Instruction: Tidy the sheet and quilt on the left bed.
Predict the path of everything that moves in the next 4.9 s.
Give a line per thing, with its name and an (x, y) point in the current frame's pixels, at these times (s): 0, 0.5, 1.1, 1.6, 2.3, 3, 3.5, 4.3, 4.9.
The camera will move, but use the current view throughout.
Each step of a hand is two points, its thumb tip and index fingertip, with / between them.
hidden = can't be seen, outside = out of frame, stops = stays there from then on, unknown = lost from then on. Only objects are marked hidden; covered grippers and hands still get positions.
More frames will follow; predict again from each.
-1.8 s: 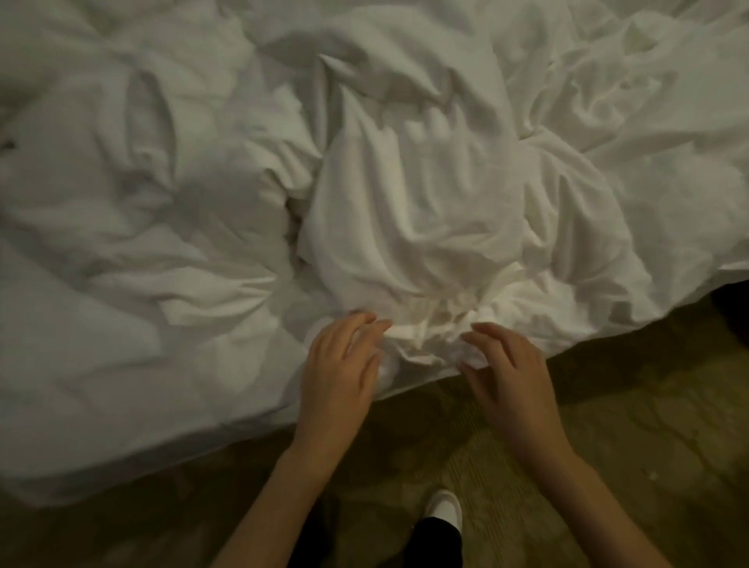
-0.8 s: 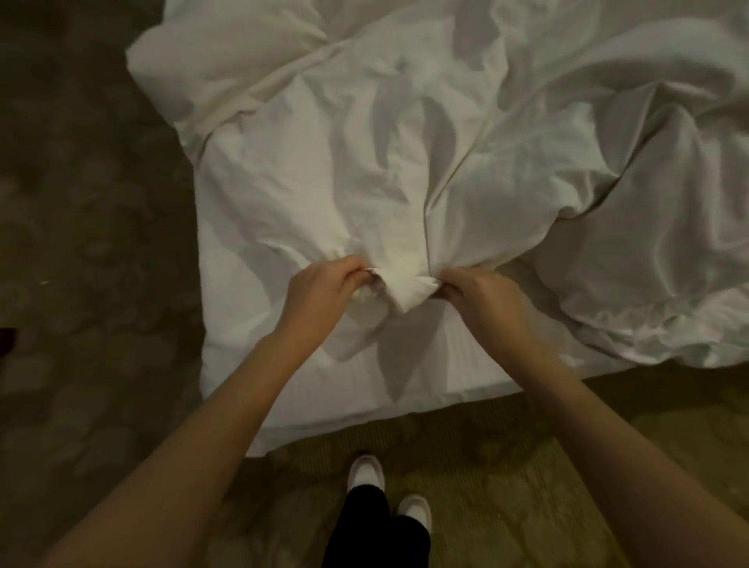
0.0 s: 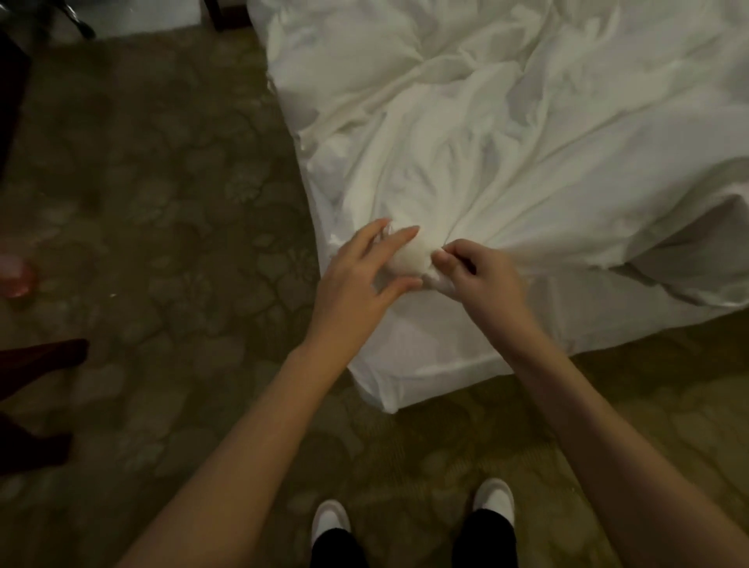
white quilt: (550, 100) (581, 116) (576, 113) (553, 82) outside outside outside outside outside
left hand: (421, 275)/(415, 232) (400, 289)/(404, 308) (360, 280)/(360, 253) (399, 207)/(392, 216) (390, 2)/outside outside outside outside (389, 21)/(408, 5)
right hand: (432, 251)/(433, 270) (439, 346)/(460, 300) (446, 255)/(437, 255) (448, 221)/(454, 218) (447, 126)/(462, 110) outside outside outside (453, 127)/(455, 135)

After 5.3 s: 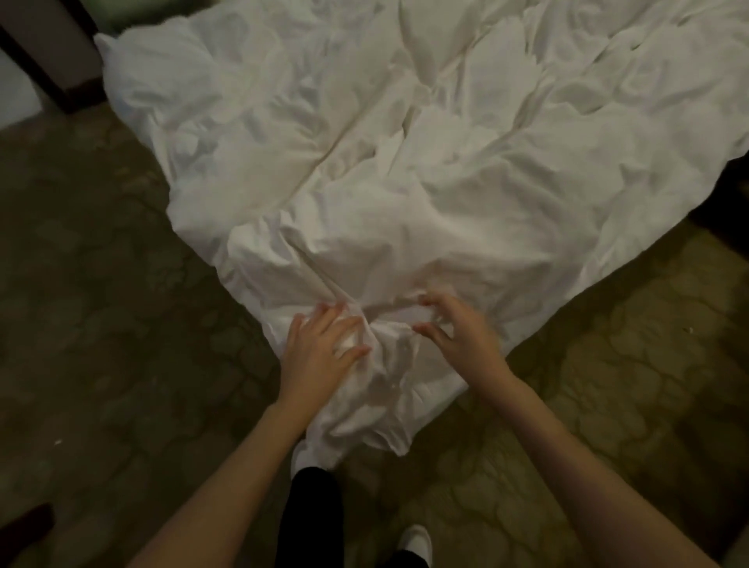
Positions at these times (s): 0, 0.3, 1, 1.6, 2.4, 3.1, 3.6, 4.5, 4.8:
white quilt: (468, 117) (452, 167) (459, 191) (452, 189) (480, 123) stops
left hand: (371, 345)/(361, 319) (384, 386)/(385, 353) (393, 363)/(383, 369) (375, 397)/(364, 375) (328, 250)/(335, 212) (99, 44)/(129, 31) outside outside outside
right hand: (412, 323)/(417, 304) (430, 353)/(428, 318) (477, 343)/(468, 330) (452, 374)/(450, 334) (457, 268)/(464, 217) (230, 87)/(263, 62) (241, 6)/outside outside outside

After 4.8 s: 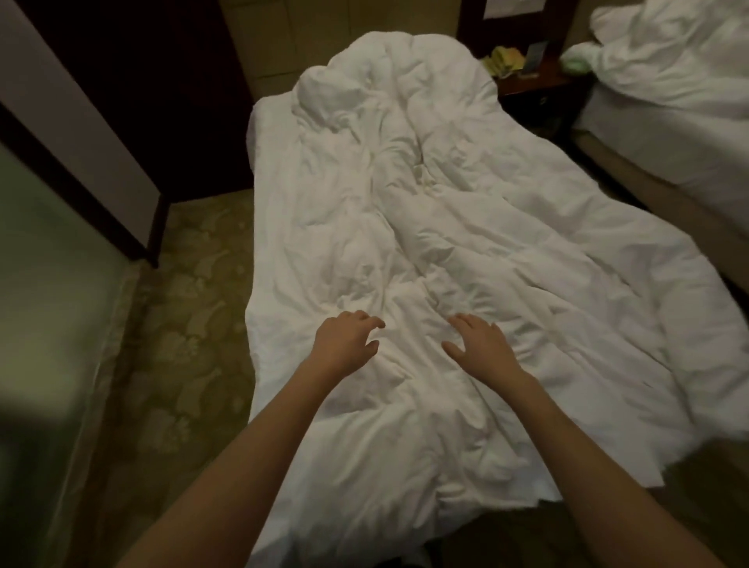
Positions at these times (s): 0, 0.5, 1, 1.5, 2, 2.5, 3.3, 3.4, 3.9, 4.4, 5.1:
white quilt: (456, 246) (456, 246) (456, 246) (456, 246) (311, 378) (200, 310) outside outside outside outside outside
left hand: (378, 334)/(384, 316) (310, 376)/(326, 358) (261, 469)/(283, 456) (287, 489)/(315, 471) (298, 482)/(294, 476) (200, 461)/(196, 460) outside outside outside outside outside
right hand: (442, 339)/(449, 312) (375, 402)/(396, 377) (290, 520)/(324, 499) (294, 506)/(331, 494) (303, 519)/(307, 517) (171, 524)/(174, 537) outside outside outside outside outside

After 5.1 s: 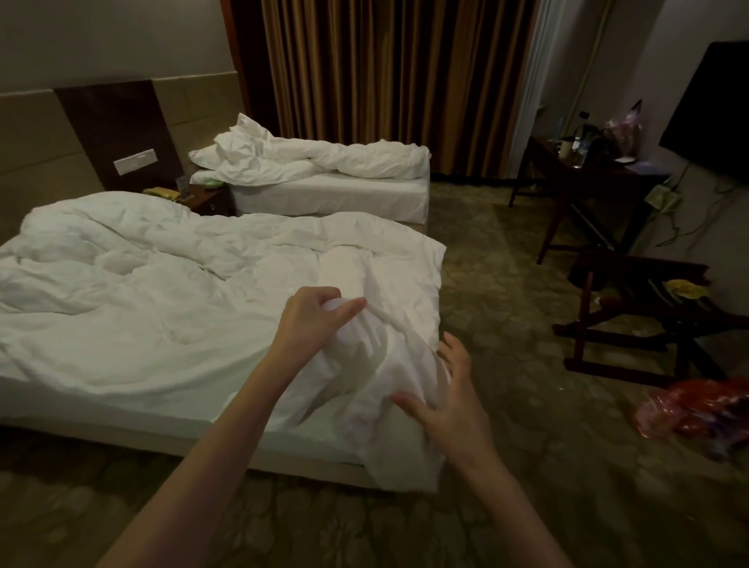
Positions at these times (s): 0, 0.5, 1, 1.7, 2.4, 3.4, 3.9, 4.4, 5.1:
white quilt: (228, 293) (194, 284) (191, 279) (132, 306) (97, 323) (38, 350) (140, 305) (241, 223) (303, 220)
left hand: (363, 298)/(327, 319) (350, 293)/(350, 271) (352, 295)/(354, 298) (295, 344)/(281, 353) (256, 397)/(246, 412) (178, 444)/(160, 461) (271, 297)/(270, 302) (328, 209)/(324, 222) (375, 212)/(371, 216)
right hand: (388, 391)/(438, 326) (348, 308)/(374, 282) (339, 294)/(363, 271) (277, 347)/(317, 329) (234, 411)/(284, 377) (120, 484)/(202, 417) (301, 313)/(317, 302) (361, 207)/(367, 227) (397, 211)/(400, 222)

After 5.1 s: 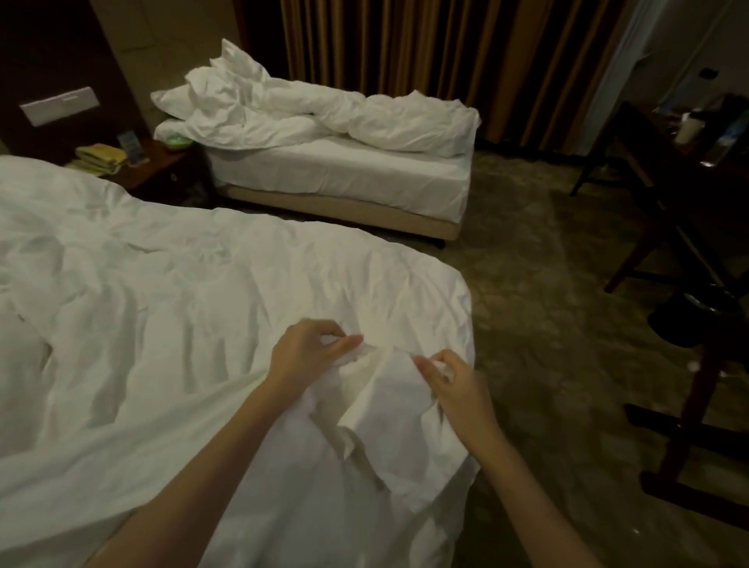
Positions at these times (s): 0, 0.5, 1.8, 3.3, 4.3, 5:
white quilt: (187, 334) (197, 325) (197, 325) (170, 453) (74, 553) (229, 324)
left hand: (361, 333)/(349, 346) (385, 287)/(387, 261) outside outside outside outside
right hand: (416, 353)/(421, 369) (446, 293)/(463, 270) outside/(90, 518) outside outside outside

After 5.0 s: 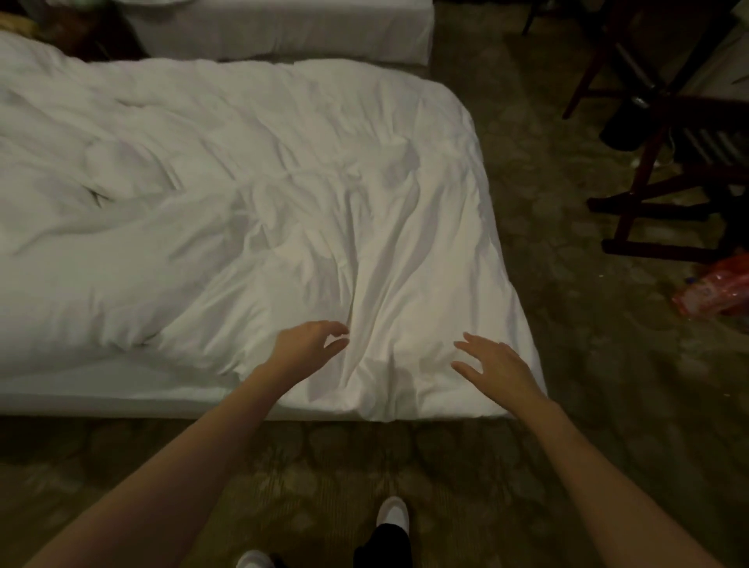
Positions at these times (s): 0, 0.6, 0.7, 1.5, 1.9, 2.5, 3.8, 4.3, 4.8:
white quilt: (234, 211) (234, 211) (234, 211) (234, 211) (234, 211) (234, 211) outside outside outside
left hand: (348, 335)/(347, 326) (74, 264)/(89, 244) (12, 257)/(30, 236) outside outside outside outside outside outside
right hand: (453, 361)/(454, 339) (217, 257)/(236, 229) (161, 247)/(180, 220) outside outside outside outside outside outside

